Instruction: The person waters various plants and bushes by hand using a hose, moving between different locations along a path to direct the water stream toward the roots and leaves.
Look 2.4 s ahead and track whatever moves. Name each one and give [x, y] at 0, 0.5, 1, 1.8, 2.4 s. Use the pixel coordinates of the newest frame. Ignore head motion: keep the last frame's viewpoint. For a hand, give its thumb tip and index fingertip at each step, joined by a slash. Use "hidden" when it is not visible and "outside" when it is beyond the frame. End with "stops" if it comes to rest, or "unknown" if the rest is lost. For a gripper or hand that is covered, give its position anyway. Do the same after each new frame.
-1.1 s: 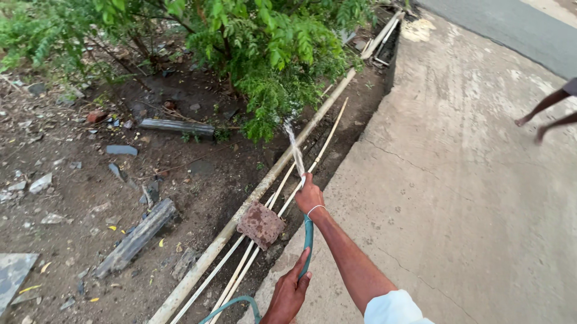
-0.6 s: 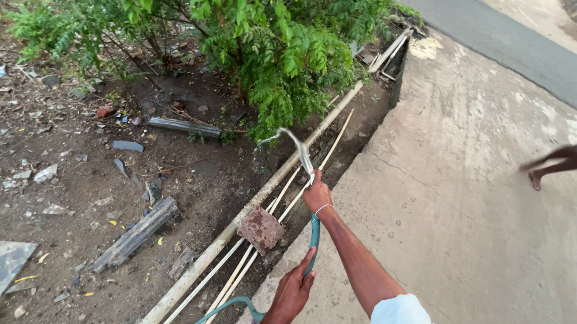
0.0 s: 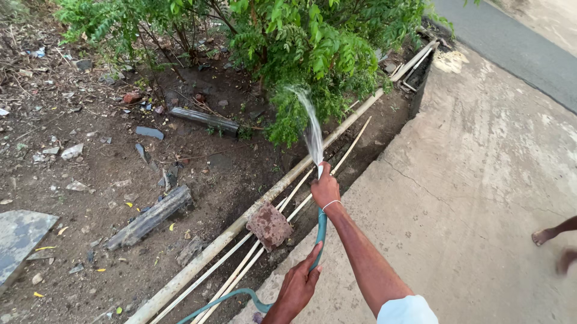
teal garden hose: [322, 229] [311, 225] [312, 223] [312, 219] [312, 213]
left hand: [320, 268]/[318, 241] [313, 264]/[309, 237] [319, 261]/[312, 235] [321, 258]/[313, 233] [318, 251]/[311, 226]
right hand: [316, 181]/[323, 165] [299, 174]/[304, 155] [298, 176]/[302, 157] [294, 171]/[297, 151] [295, 163]/[299, 144]

